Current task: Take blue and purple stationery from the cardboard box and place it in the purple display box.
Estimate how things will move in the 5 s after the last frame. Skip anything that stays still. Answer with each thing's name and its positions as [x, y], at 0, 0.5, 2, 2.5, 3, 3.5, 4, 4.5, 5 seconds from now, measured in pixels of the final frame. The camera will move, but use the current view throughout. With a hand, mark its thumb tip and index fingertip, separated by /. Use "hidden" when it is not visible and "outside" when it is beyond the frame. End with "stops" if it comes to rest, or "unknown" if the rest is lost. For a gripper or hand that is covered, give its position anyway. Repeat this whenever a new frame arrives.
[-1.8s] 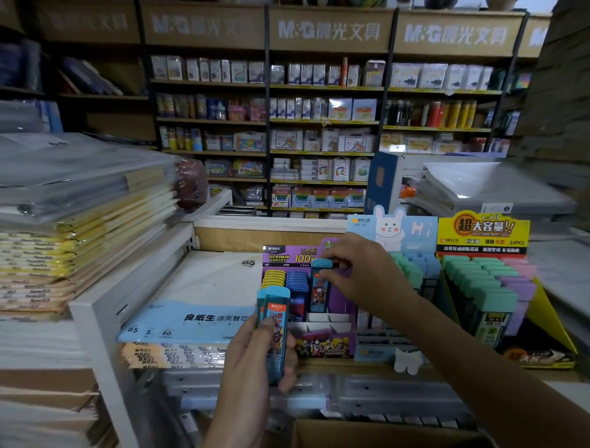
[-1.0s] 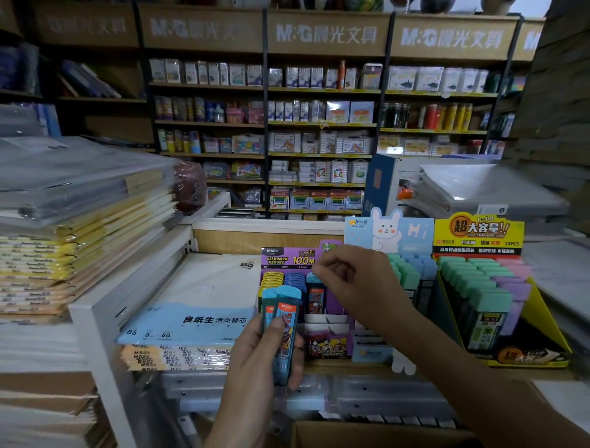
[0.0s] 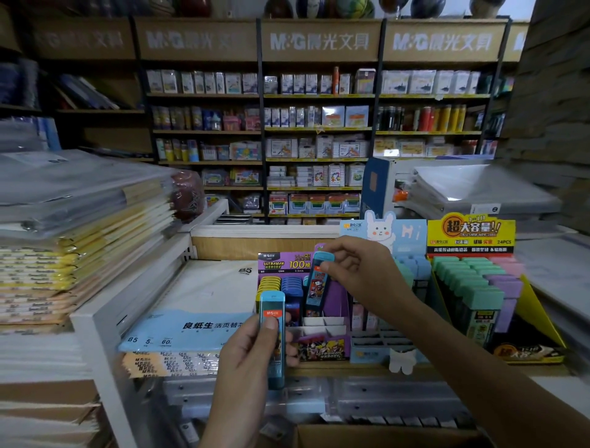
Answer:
light blue pencil lead case: [318, 280] [313, 300] hidden hidden hidden hidden hidden hidden hidden
light blue pencil lead case: [274, 338] [276, 333] [314, 285] [314, 300] stops
left hand: [273, 321]/[290, 316] [278, 320]/[285, 312] [314, 260]/[317, 257] [313, 271]/[318, 269] [312, 278]/[317, 282] [351, 305]/[355, 300] outside outside outside
right hand: [324, 264]/[322, 256] [308, 289]/[311, 276] [369, 281]/[367, 275] [369, 282]/[365, 274] [369, 283]/[365, 274] [404, 305]/[398, 296] outside outside outside

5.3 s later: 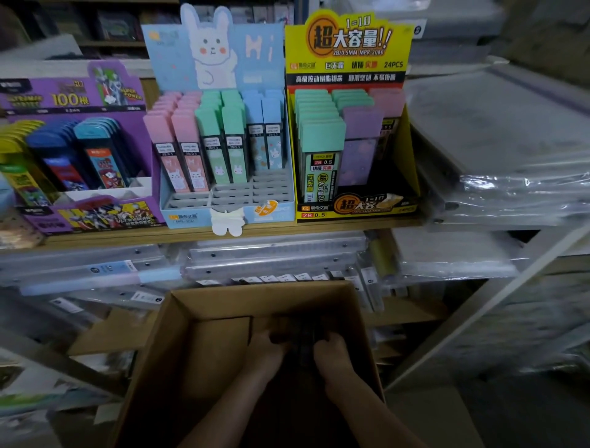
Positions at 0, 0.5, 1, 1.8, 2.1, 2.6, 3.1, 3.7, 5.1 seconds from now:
purple pencil lead case: hidden hidden hidden [243, 324] [204, 316] [134, 238] [134, 151] [109, 120] hidden
purple pencil lead case: hidden hidden hidden [222, 322] [176, 315] [45, 262] outside outside outside
left hand: [291, 344]/[292, 338] [292, 346]/[289, 342] [281, 344]/[283, 343] [223, 323]/[229, 306] [193, 313]/[211, 297] [60, 261]/[105, 249] outside/[31, 190] outside/[29, 182] [1, 181]/[10, 162]
right hand: [321, 347]/[316, 333] [299, 351]/[305, 342] [290, 353]/[293, 351] [229, 340]/[224, 316] [182, 332]/[183, 298] [133, 240]/[123, 227] [148, 147]/[121, 118] [120, 112]/[101, 78] outside/[3, 141]

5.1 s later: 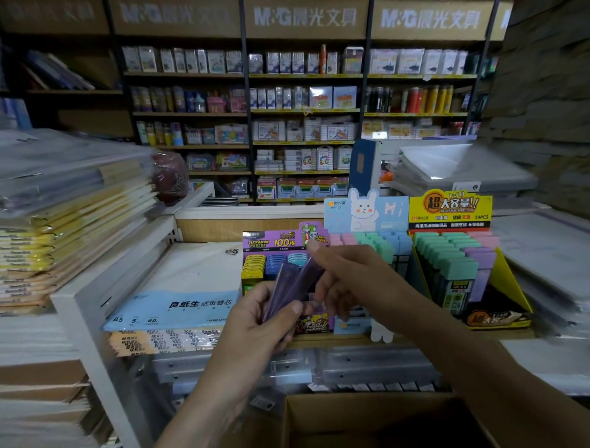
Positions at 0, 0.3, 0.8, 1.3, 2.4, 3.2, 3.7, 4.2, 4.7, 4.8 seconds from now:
purple pencil lead case: [303, 284] [320, 281] [311, 276] [327, 259] [319, 275] [320, 281] [320, 281] [320, 281] hidden hidden
purple pencil lead case: [281, 294] [275, 292] [258, 269] [267, 257] [263, 264] [289, 253] [303, 252] [313, 251] [320, 267] [321, 270]
left hand: [298, 302]/[301, 290] [300, 302]/[295, 290] [291, 274]/[282, 272] [275, 262]/[286, 254] [266, 274]/[281, 276] [277, 263]/[297, 260] [302, 261]/[298, 246] [308, 245]/[311, 233] [319, 259]/[321, 233] [318, 264]/[319, 238]
right hand: [309, 246]/[307, 279] [324, 262]/[320, 274] [320, 275]/[323, 266] [323, 248]/[328, 237] [313, 270]/[318, 251] [409, 236]/[405, 237] [441, 267]/[438, 250] [440, 270]/[439, 250] stops

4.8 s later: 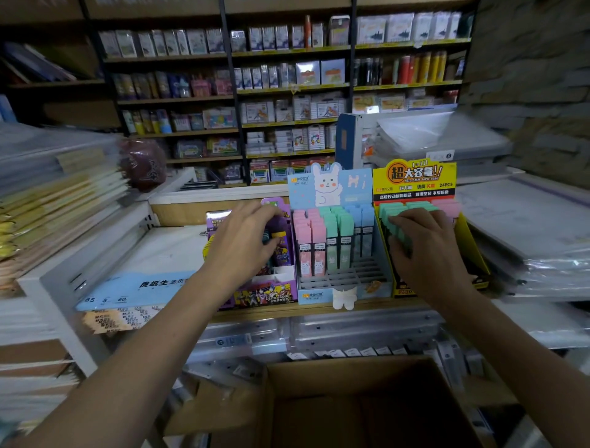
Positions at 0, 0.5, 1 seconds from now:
left hand: [278, 239]/[279, 213] [279, 255]/[275, 229] [277, 246]/[275, 226]

